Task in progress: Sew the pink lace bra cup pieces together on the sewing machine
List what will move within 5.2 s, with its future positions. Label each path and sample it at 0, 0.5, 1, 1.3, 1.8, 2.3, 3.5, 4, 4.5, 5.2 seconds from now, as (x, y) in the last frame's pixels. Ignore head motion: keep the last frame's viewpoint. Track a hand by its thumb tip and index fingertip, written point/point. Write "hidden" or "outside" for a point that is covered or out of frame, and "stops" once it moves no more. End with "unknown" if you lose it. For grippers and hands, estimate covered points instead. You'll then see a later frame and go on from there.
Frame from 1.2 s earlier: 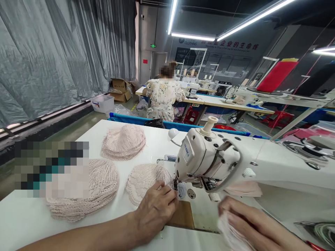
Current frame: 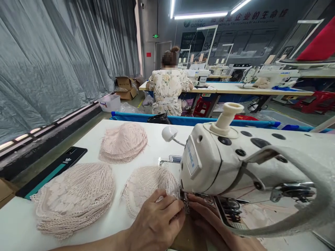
pink lace bra cup with mesh lining: (150, 188) (150, 188) (150, 188) (151, 188) (150, 190) (150, 190) (151, 190) (151, 186) (151, 182) outside
left hand: (183, 213)/(185, 215) (183, 214)/(186, 215) (186, 221)/(187, 215) (190, 227)/(189, 212) (191, 226)/(190, 211) (193, 227)/(191, 210) (185, 217)/(186, 214) (181, 209)/(185, 208) (177, 200)/(178, 201) outside
right hand: (203, 222)/(188, 203) (200, 220)/(188, 199) (201, 222)/(189, 208) (201, 222)/(190, 211) (200, 224)/(191, 215) (199, 224)/(192, 217) unknown

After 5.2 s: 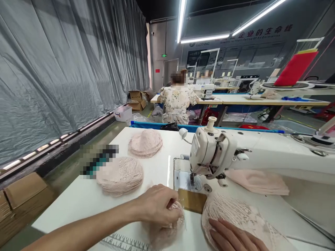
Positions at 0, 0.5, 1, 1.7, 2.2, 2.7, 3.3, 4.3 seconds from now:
pink lace bra cup with mesh lining: (165, 224) outside outside outside outside outside outside outside
left hand: (176, 210)/(167, 210) outside outside outside outside outside outside outside

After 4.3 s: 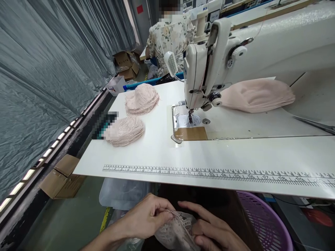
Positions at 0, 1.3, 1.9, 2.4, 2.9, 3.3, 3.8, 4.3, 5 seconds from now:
pink lace bra cup with mesh lining: (177, 231) (150, 218) (167, 218) (181, 218) (188, 220) (195, 224) (195, 225) (199, 231) (202, 232)
left hand: (173, 213)/(176, 221) (154, 196)/(146, 206) (160, 214)/(158, 196) (162, 211)/(175, 208) (183, 218)/(187, 207) (190, 235)/(189, 225) (179, 237)/(179, 235) outside/(179, 243) (181, 246)/(181, 240)

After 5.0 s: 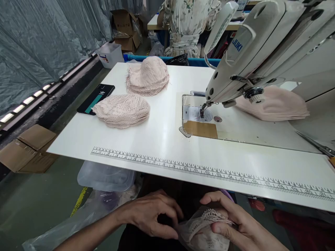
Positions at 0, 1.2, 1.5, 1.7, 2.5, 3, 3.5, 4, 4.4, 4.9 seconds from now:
pink lace bra cup with mesh lining: (204, 230) (191, 222) (193, 226) (193, 230) (191, 224) (192, 226) (198, 230) (196, 237) (192, 235) (198, 230)
left hand: (178, 240)/(177, 234) (196, 233)/(191, 221) (195, 226)/(195, 222) (196, 227)/(195, 225) (183, 226)/(199, 220) (183, 226)/(199, 220) (197, 247)/(188, 233) (187, 236)/(192, 233) (184, 230)/(191, 226) (185, 239)/(186, 225)
right hand: (212, 217)/(201, 203) (194, 218)/(202, 223) (196, 228)/(201, 225) (198, 224)/(205, 232) (197, 224)/(210, 228) (199, 228)/(207, 225) (205, 232)/(210, 228) (208, 231)/(212, 236) (210, 228)/(213, 235) (212, 214)/(217, 223)

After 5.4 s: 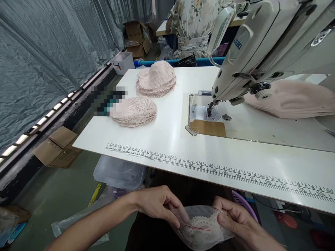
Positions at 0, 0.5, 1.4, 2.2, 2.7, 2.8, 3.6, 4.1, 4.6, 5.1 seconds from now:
pink lace bra cup with mesh lining: (201, 227) (198, 225) (199, 224) (200, 226) (197, 225) (197, 225) (196, 225) (194, 227) (194, 225) (191, 226)
left hand: (185, 232)/(190, 224) (179, 224)/(185, 221) (186, 228)/(192, 222) (197, 232)/(194, 226) (190, 230)/(189, 225) (190, 228)/(187, 224) (188, 229)/(190, 228) (189, 231)/(189, 226) (189, 228)/(192, 222) (186, 220)/(192, 221)
right hand: (216, 212)/(223, 224) (220, 211)/(225, 224) (215, 210)/(218, 219) (204, 219)/(210, 229) (205, 228)/(205, 229) (206, 236)/(200, 226) (205, 219)/(210, 226) (208, 218)/(215, 223) (205, 214)/(204, 210) (200, 211)/(207, 221)

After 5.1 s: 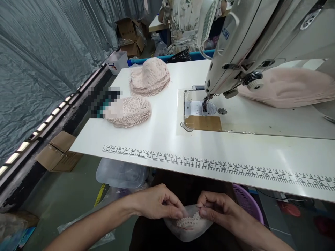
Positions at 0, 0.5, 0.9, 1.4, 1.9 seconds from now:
pink lace bra cup with mesh lining: (188, 223) (190, 222) (188, 216) (185, 206) (192, 141)
left hand: (183, 217)/(191, 218) (181, 219)/(187, 218) (183, 211)/(184, 212) (193, 194)/(172, 193) (150, 97)/(134, 112)
right hand: (197, 207)/(204, 217) (199, 203)/(204, 211) (200, 206)/(199, 204) (213, 198)/(208, 198) (280, 117)/(259, 134)

